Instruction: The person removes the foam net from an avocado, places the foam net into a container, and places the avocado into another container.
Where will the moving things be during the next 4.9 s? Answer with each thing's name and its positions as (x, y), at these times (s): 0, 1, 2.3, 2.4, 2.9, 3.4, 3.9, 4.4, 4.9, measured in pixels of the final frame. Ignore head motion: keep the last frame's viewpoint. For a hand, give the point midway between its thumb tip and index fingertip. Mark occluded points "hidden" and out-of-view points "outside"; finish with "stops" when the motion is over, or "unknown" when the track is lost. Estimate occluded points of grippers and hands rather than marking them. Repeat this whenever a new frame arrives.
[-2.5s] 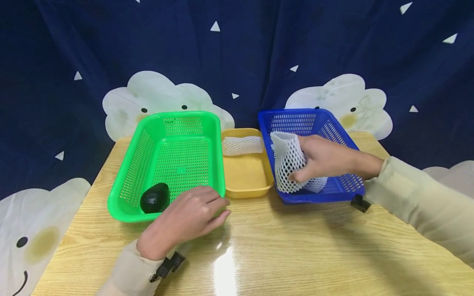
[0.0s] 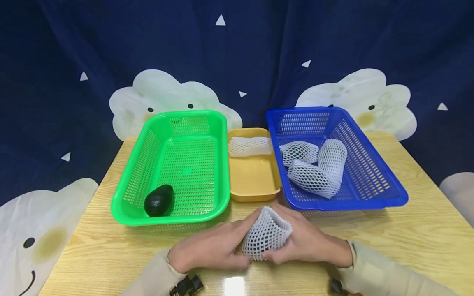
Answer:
left hand: (260, 232) (256, 231) (253, 235) (254, 236) (255, 235) (258, 236) (260, 235) (261, 236) (252, 245)
right hand: (261, 236) (262, 235) (265, 242) (266, 244) (265, 246) (261, 240) (265, 237) (268, 237) (273, 240)

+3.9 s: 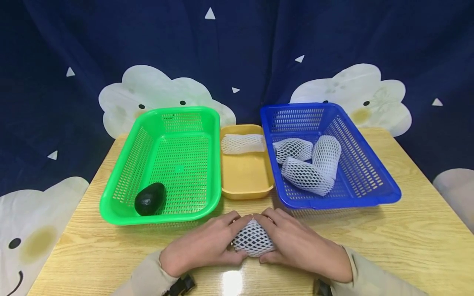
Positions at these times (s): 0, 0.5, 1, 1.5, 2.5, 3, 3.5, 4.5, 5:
dark green avocado: (250, 238) (251, 239) (253, 238) (254, 237) (248, 239) (246, 241) (243, 242) (241, 243) (238, 243)
left hand: (252, 234) (253, 235) (244, 244) (243, 244) (252, 241) (252, 244) (252, 246) (249, 249) (250, 244)
right hand: (257, 236) (261, 236) (265, 238) (267, 239) (261, 242) (258, 240) (263, 242) (266, 246) (267, 244)

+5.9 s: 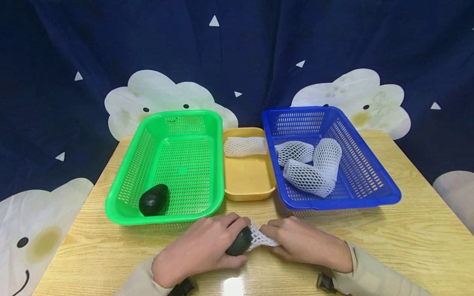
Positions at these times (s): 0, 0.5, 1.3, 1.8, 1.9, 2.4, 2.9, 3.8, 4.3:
dark green avocado: (236, 240) (231, 235) (218, 225) (200, 207) (197, 203) (186, 190) (184, 187) stops
left hand: (250, 240) (245, 235) (233, 222) (215, 204) (212, 201) (200, 188) (197, 185) stops

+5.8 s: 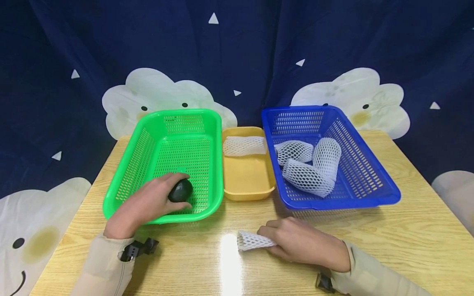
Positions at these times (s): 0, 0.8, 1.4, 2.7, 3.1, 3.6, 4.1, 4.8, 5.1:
dark green avocado: (179, 190) (179, 192) (180, 193) (173, 195) (168, 197) stops
white foam net: (256, 241) (257, 240) (256, 241) (256, 241) (256, 241) (256, 242) (255, 242) (260, 230) (266, 219)
left hand: (192, 191) (192, 194) (192, 194) (188, 188) (187, 186) (190, 185) (198, 191) (220, 211) (221, 214)
right hand: (266, 244) (266, 243) (267, 244) (266, 243) (266, 244) (266, 243) (265, 243) (266, 233) (272, 223)

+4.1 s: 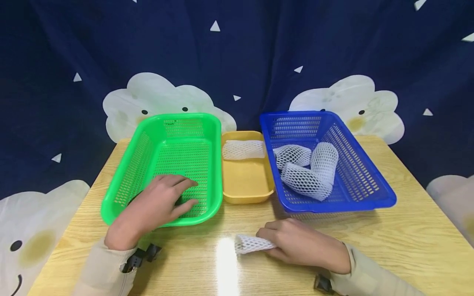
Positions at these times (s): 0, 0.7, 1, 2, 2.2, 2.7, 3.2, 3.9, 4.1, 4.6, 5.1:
white foam net: (255, 244) (260, 233) (265, 223) (267, 173) (260, 167) (252, 154) (243, 140) (238, 141) (236, 144) (236, 151) (241, 152)
left hand: (198, 193) (220, 213) (222, 216) (229, 223) (229, 224) (230, 226) stops
right hand: (264, 246) (265, 235) (272, 225) (275, 176) (270, 168) (260, 157) (253, 146) (247, 145) (243, 146) (243, 153) (249, 147)

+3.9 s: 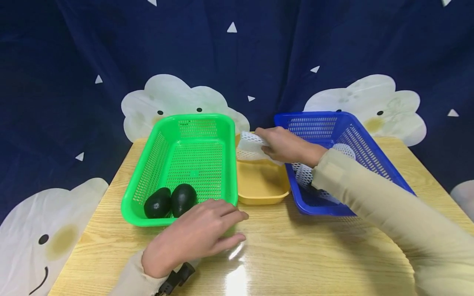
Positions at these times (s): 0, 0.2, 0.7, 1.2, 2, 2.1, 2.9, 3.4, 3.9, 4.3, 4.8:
white foam net: (256, 142) (252, 145) (252, 152) (257, 153) (261, 179) stops
right hand: (261, 145) (258, 147) (257, 154) (263, 148) (259, 150) (260, 149) (281, 145) (302, 159) (315, 170) (315, 173) (312, 182)

